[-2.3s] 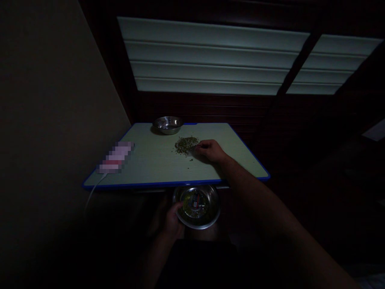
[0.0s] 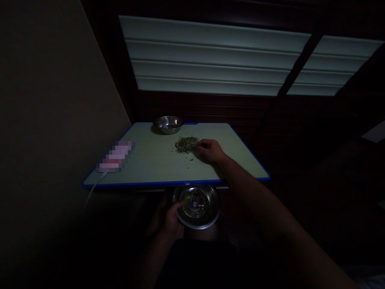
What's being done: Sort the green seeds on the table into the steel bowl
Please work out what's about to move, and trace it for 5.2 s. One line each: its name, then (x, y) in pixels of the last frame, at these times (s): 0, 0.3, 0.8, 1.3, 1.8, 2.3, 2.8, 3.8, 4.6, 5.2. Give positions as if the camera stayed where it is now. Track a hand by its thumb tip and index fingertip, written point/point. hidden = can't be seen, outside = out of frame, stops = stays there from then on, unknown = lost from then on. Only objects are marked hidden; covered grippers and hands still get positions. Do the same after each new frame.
steel bowl with sticker and green seeds: (196, 207) (196, 207) (196, 207) (196, 207) (196, 207) (196, 207) (193, 204) (189, 201) (195, 206) (195, 205)
small clear plastic scoop: (194, 146) (195, 146) (194, 147) (193, 147) (193, 147) (193, 150) (188, 156) (183, 173) (194, 145) (194, 145)
left hand: (183, 200)/(185, 196) (183, 200)/(184, 195) (184, 200)/(184, 195) (184, 200)/(184, 196) (184, 200)/(184, 195) (184, 200)/(185, 196) (178, 199)/(180, 196) (172, 196)/(176, 190) (181, 198)/(183, 195) (180, 198)/(183, 196)
right hand: (196, 147)/(194, 148) (197, 147)/(196, 148) (196, 148)/(196, 149) (196, 148)/(196, 149) (196, 149)/(196, 150) (194, 151)/(195, 152) (193, 158)/(191, 154) (190, 176)/(191, 174) (198, 145)/(199, 144) (199, 147)/(196, 146)

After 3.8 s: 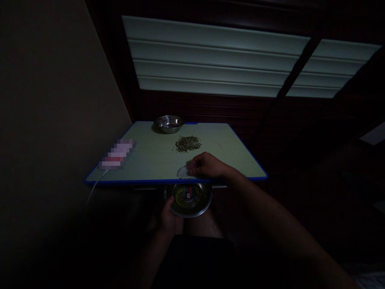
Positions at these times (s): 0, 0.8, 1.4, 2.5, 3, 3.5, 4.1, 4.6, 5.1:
small clear plastic scoop: (183, 172) (194, 144) (194, 145) (196, 145) (196, 147) (200, 146) (197, 146) stops
left hand: (171, 194)/(176, 188) (180, 196)/(183, 193) stops
right hand: (190, 174)/(190, 172) (197, 144)/(198, 144) (199, 146)/(196, 145) (201, 147)/(198, 147) (200, 147)/(198, 148) (205, 147)/(204, 148) (202, 148)/(202, 149) stops

